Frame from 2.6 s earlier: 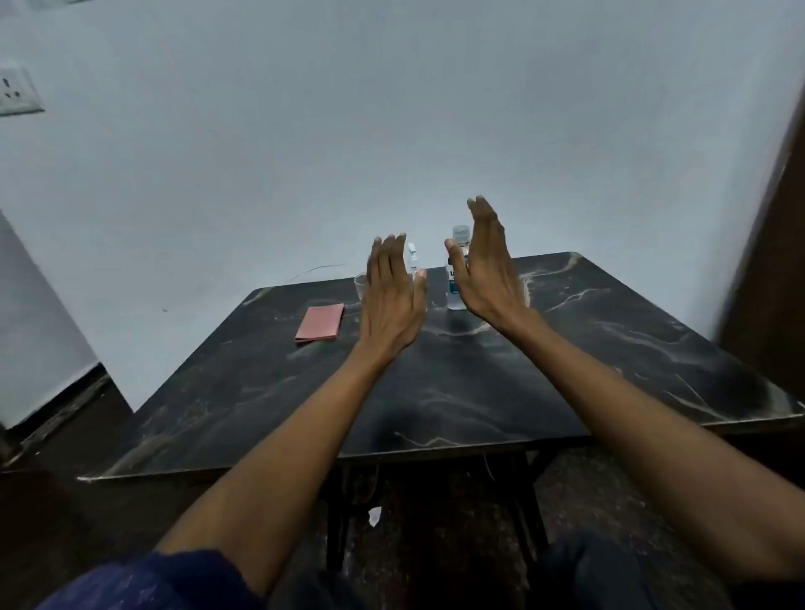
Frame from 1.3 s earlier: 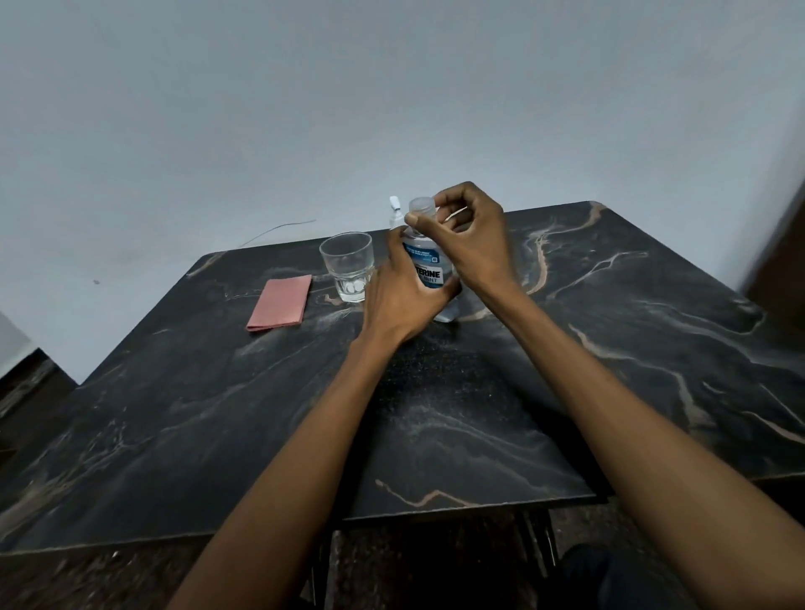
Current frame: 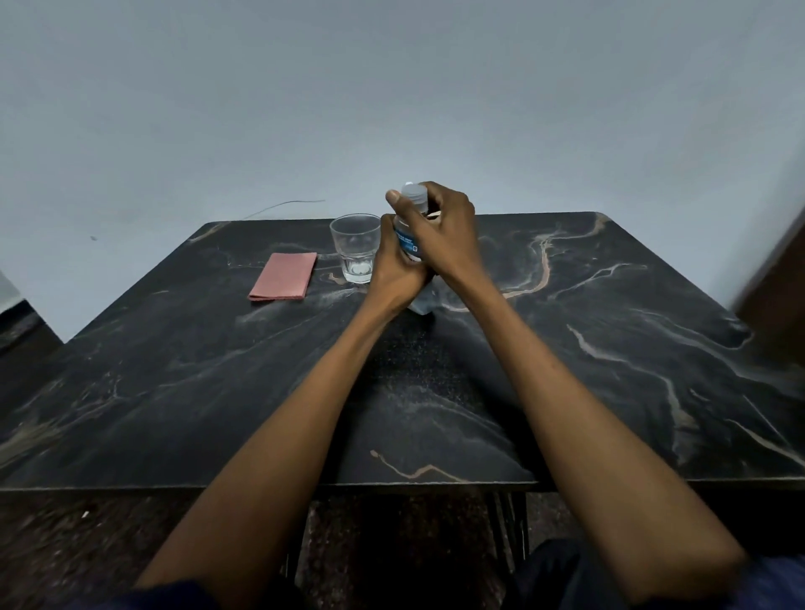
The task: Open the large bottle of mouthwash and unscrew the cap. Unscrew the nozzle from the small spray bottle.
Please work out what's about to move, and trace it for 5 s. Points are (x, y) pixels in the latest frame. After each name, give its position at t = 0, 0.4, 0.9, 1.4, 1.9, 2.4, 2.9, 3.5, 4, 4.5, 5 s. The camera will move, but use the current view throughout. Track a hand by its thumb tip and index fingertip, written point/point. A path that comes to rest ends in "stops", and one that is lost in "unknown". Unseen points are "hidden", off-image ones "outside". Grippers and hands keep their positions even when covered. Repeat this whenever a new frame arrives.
large Listerine mouthwash bottle: (416, 250) (421, 253) (423, 254) (425, 252) (434, 254) (459, 242) (464, 237) stops
translucent bottle cap: (414, 195) (421, 196) (420, 195) (426, 182) (477, 218) (493, 267) stops
small clear spray bottle: hidden hidden hidden hidden hidden (417, 232) (417, 232) (417, 232) (404, 263) (390, 282) (385, 281)
white pump nozzle with tube: (412, 202) (412, 202) (412, 202) (412, 202) (412, 202) (412, 202) (412, 202) (412, 202) (395, 221) (395, 232) (386, 230)
left hand: (444, 238)/(416, 226) (441, 261)/(429, 216) (444, 267)/(427, 222) (447, 265)/(424, 225) (462, 258)/(424, 230) (455, 268)/(435, 227) (423, 221)/(409, 220) (411, 216)/(394, 199) (408, 244)/(391, 230) (412, 267)/(399, 248) (404, 263)/(383, 230)
right hand: (395, 191)/(404, 214) (407, 194)/(397, 205) (424, 190)/(418, 182) (436, 184)/(437, 173) (478, 219)/(475, 202) (497, 276)/(495, 261) (514, 240)/(508, 229) (433, 208)/(434, 189) (408, 213)/(429, 195) (378, 232)/(404, 231) (377, 233)/(393, 223)

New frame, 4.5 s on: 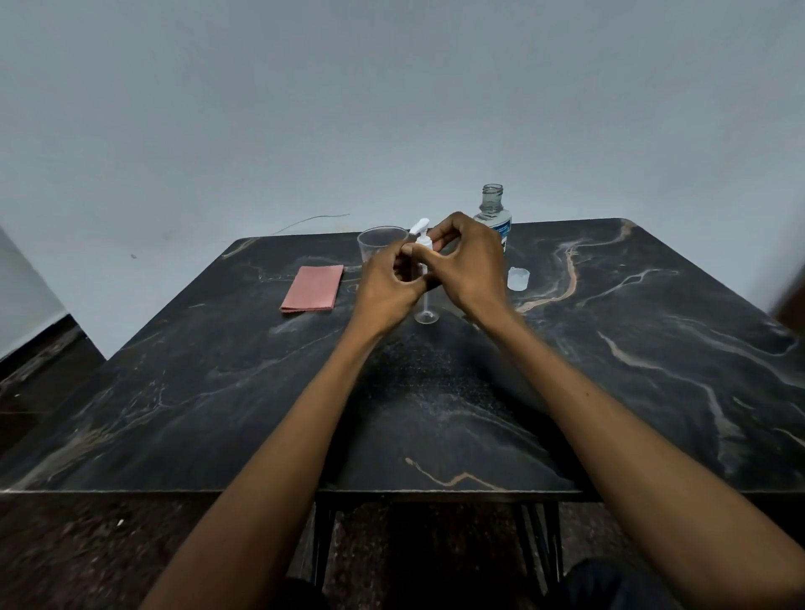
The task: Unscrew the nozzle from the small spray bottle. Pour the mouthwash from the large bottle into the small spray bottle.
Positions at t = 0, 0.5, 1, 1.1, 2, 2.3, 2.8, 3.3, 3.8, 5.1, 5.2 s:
large Listerine mouthwash bottle: (492, 245) (492, 245) (492, 245) (492, 245) (492, 245) (492, 245) (492, 245) (492, 245) (492, 245) (476, 247) (471, 241)
small clear spray bottle: (425, 291) (418, 290) (418, 293) (418, 292) (416, 280) (408, 280) (390, 270) (396, 279) (403, 284) (413, 279) (411, 278)
white pump nozzle with tube: (424, 243) (416, 242) (420, 242) (418, 241) (433, 203) (434, 202) (480, 184) (433, 273) (439, 300) stops
left hand: (440, 277)/(427, 258) (432, 273)/(410, 242) (437, 275)/(414, 255) (436, 273)/(414, 253) (435, 276)/(416, 248) (417, 276)/(408, 243) (401, 262)/(390, 241) (405, 257)/(399, 245) (412, 264)/(404, 255) (428, 270)/(407, 242) (428, 271)/(405, 244)
right hand: (407, 244)/(432, 242) (406, 244)/(420, 234) (408, 242)/(429, 236) (416, 240)/(423, 236) (432, 203)/(438, 191) (431, 205)/(440, 196) (482, 178)/(487, 183) (421, 271)/(446, 276) (422, 299)/(447, 290) (444, 262)/(489, 228) (442, 264)/(482, 220)

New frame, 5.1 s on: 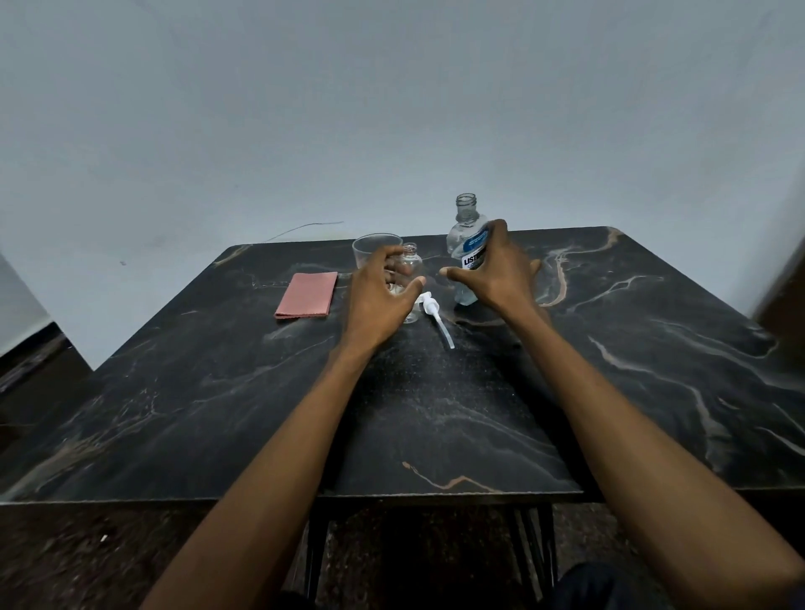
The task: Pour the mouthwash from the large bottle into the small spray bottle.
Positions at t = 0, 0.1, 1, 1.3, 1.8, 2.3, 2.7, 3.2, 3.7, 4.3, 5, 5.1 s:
large Listerine mouthwash bottle: (469, 254) (465, 248) (472, 244) (473, 241) (472, 236) stops
right hand: (438, 269)/(482, 236) (436, 270)/(475, 227) (469, 267)/(462, 209) (480, 263)/(462, 207) (490, 263)/(460, 206) stops

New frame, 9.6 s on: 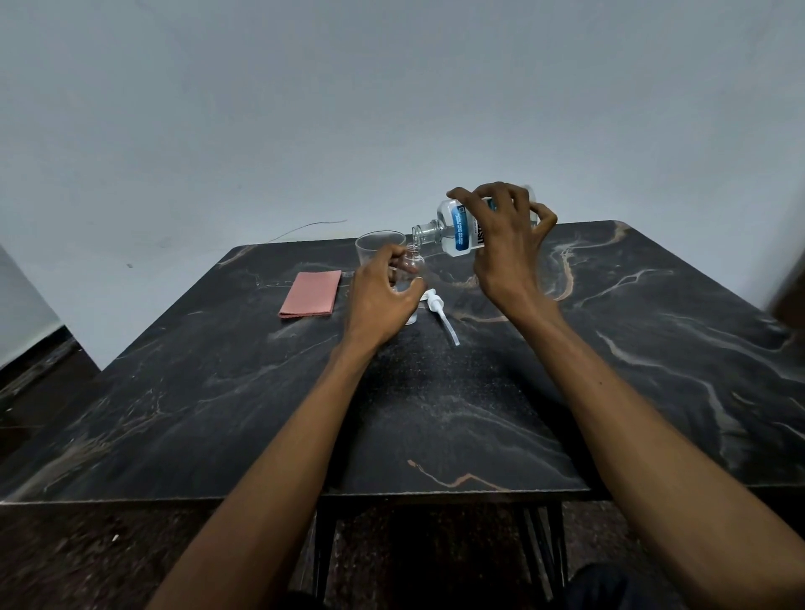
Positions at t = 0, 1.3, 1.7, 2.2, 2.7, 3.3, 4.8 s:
large Listerine mouthwash bottle: (473, 223) (475, 221) (474, 221) (473, 220) (474, 220) (474, 220) (461, 243)
right hand: (505, 264)/(458, 198) (506, 264)/(459, 197) (506, 264)/(458, 197) (504, 263)/(458, 195) (505, 264)/(458, 196) (505, 262)/(458, 195) (445, 271)/(452, 212)

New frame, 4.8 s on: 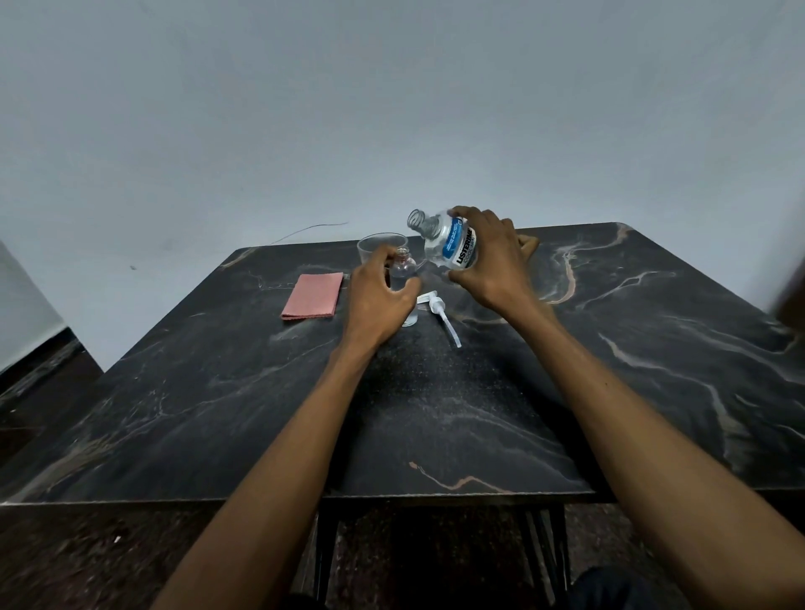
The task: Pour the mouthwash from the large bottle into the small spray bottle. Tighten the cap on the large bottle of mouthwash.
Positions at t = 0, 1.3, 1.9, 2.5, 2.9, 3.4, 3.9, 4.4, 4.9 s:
large Listerine mouthwash bottle: (463, 245) (466, 251) (466, 251) (487, 262) stops
translucent bottle cap: hidden (518, 282) (510, 244) (491, 192) (489, 202) stops
left hand: (416, 277)/(406, 257) (435, 253)/(415, 218) (485, 259)/(441, 221) (475, 273)/(469, 246) (473, 273)/(469, 248) (470, 275)/(466, 247) (464, 278)/(465, 250) (462, 276)/(466, 252) (487, 271)/(470, 252)
right hand: (446, 273)/(454, 214) (538, 212)/(519, 232) (504, 241)/(515, 243) (499, 195)/(493, 180) (497, 207)/(488, 189) (487, 195)/(491, 192) (482, 201)/(495, 179) (489, 202)/(482, 186) (482, 205)/(480, 190)

